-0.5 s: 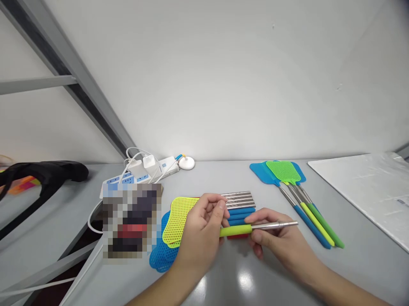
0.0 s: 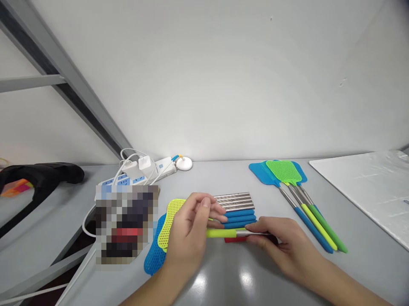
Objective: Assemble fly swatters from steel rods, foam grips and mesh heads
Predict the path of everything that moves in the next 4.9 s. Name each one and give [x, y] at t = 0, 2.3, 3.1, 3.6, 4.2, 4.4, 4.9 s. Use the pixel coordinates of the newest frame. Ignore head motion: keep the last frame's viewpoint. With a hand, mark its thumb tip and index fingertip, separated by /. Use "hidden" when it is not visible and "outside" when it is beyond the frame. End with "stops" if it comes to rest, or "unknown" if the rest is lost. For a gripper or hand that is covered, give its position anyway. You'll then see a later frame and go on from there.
yellow-green foam grip: [216, 233] [206, 200] [221, 214] [223, 214] hidden hidden hidden
telescopic steel rod: [256, 233] [227, 185] [242, 204] [245, 205] [244, 215] [244, 215] [247, 217]
yellow-green mesh swatter head: [171, 222] [302, 271] [293, 183] [307, 186] [299, 188] [299, 189] [300, 192]
left hand: [210, 197]/[216, 204] [208, 202]/[211, 197] [224, 218]/[227, 211] [226, 220]/[228, 213] [229, 230]/[237, 223] [229, 229]/[236, 220] [233, 231]/[240, 217]
right hand: [251, 238]/[246, 237] [305, 230]/[292, 230] [283, 192]/[279, 191] [288, 193]/[281, 199] [281, 200]/[273, 207] [279, 202]/[268, 212] [276, 202]/[275, 227]

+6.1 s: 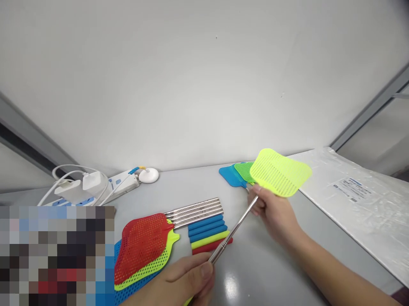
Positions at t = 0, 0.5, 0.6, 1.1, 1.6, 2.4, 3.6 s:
yellow-green foam grip: hidden outside hidden hidden hidden [92, 269] [76, 300]
telescopic steel rod: [234, 229] [226, 247] [225, 251] [235, 225] [240, 206] [251, 199] [252, 211]
yellow-green mesh swatter head: [280, 173] [278, 183] [279, 188] [288, 169] [329, 152] [367, 142] [370, 147]
right hand: [252, 187]/[263, 206] [221, 225]/[233, 253] [211, 245]/[223, 266] [229, 211]/[243, 233] [264, 172]/[277, 195] [295, 164]/[297, 186] [238, 202]/[247, 224]

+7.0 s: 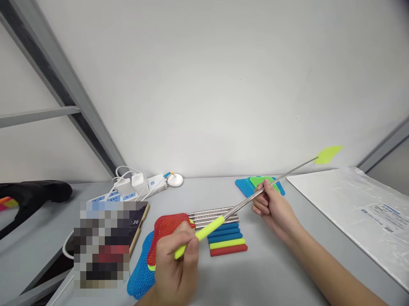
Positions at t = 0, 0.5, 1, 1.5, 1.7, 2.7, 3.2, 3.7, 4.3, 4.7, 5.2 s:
yellow-green foam grip: [201, 235] [181, 207] [174, 205] [179, 207] [173, 203] [185, 209] [223, 233] [194, 213] [177, 207] [179, 214] [207, 237]
telescopic steel rod: [268, 186] [280, 189] [284, 197] [276, 199] [272, 193] [273, 196] [293, 198] [273, 200] [257, 200] [259, 200] [269, 223]
yellow-green mesh swatter head: [328, 155] [383, 172] [373, 183] [364, 193] [356, 185] [344, 181] [359, 161] [354, 180] [335, 190] [328, 185] [324, 205]
left hand: [187, 234]/[190, 235] [165, 212]/[175, 211] [160, 203]/[175, 206] [160, 201]/[173, 204] [156, 196]/[166, 200] [175, 204]/[187, 209] [215, 230]/[220, 242] [183, 205]/[189, 214] [170, 196]/[169, 206] [174, 203]/[174, 220] [208, 229]/[209, 243]
right hand: [270, 180]/[260, 191] [271, 183]/[258, 192] [259, 194]/[248, 201] [268, 193]/[260, 198] [276, 189]/[270, 191] [272, 193]/[268, 197] [261, 212]/[258, 214] [266, 199]/[261, 199] [265, 198]/[264, 203] [268, 197]/[269, 201] [250, 228]/[254, 229]

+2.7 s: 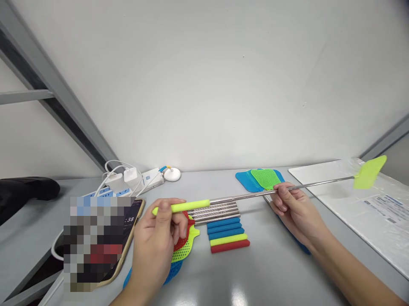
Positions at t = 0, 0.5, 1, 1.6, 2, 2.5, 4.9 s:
yellow-green foam grip: [183, 207] [226, 231] [194, 210] [175, 203] [177, 212] [207, 237] [243, 242]
telescopic steel rod: [281, 190] [303, 193] [280, 195] [262, 195] [264, 195] [276, 220] [266, 211]
yellow-green mesh swatter head: [370, 173] [388, 149] [380, 173] [355, 183] [345, 178] [342, 200] [309, 170]
left hand: [171, 201]/[185, 206] [217, 230]/[222, 240] [180, 202]/[187, 211] [166, 193]/[165, 203] [170, 200]/[170, 219] [209, 228]/[210, 242] [240, 264]/[239, 237]
right hand: [278, 187]/[273, 191] [266, 207]/[263, 210] [272, 194]/[266, 193] [270, 192]/[269, 198] [274, 191]/[274, 196] [254, 225]/[259, 226] [257, 216]/[247, 224]

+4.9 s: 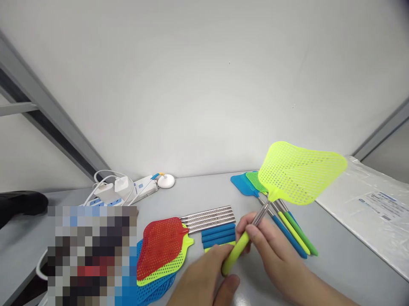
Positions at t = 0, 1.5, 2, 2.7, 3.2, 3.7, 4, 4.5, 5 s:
yellow-green foam grip: [236, 252] [294, 235] stops
telescopic steel rod: [259, 217] [269, 201] [269, 201] [268, 205] stops
yellow-green mesh swatter head: [300, 173] [250, 180] stops
red foam grip: [228, 254] [228, 254] [228, 254] [228, 254] [232, 266] outside [218, 292] [209, 275] [220, 269]
telescopic steel rod: hidden [208, 211] [208, 211] [208, 211] [203, 217] [207, 201] [253, 184] [261, 222] [255, 220]
left hand: [235, 275]/[233, 245] [222, 265]/[232, 261] [219, 256]/[228, 251] [223, 261]/[218, 263] [229, 271]/[220, 264] outside [216, 259]/[213, 263] [221, 254]/[229, 269] [226, 256]/[239, 272]
right hand: [249, 223]/[239, 232] [273, 204]/[275, 210] [272, 194]/[273, 201] [240, 228]/[241, 236] [214, 213]/[215, 217] [217, 203]/[220, 203] [245, 202]/[248, 209] [256, 201]/[247, 224] [244, 209]/[244, 231]

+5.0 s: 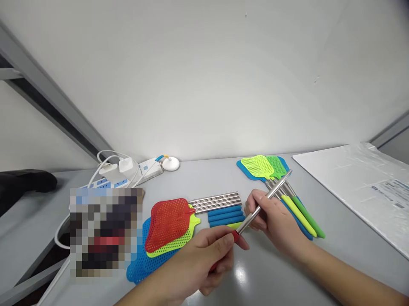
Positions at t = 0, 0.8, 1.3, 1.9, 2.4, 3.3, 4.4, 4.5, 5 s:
red foam grip: [227, 247] [231, 236] [208, 231] [207, 247] [230, 240] [162, 198] [213, 233] [216, 235] [220, 235]
telescopic steel rod: [264, 202] [257, 214] [239, 220] [236, 245] [238, 235] [181, 178] [231, 206] [234, 210] [239, 212]
red mesh swatter head: [169, 223] [169, 223] [169, 223] [169, 223] [169, 223] [168, 227] [271, 177] [274, 174] [279, 176]
left hand: [234, 235]/[246, 249] [237, 238]/[243, 254] [221, 229]/[224, 226] [159, 207]/[214, 213] [236, 243]/[227, 246] [180, 212]/[162, 207] [226, 225]/[220, 248] [229, 227]/[223, 249] [233, 231]/[228, 252]
right hand: [253, 191]/[252, 213] [239, 225]/[230, 216] [249, 212]/[241, 215] [249, 241]/[238, 253] [244, 231]/[236, 235] [242, 227]/[233, 208] [286, 188]/[274, 184] [288, 185]/[278, 185] [292, 180]/[288, 190]

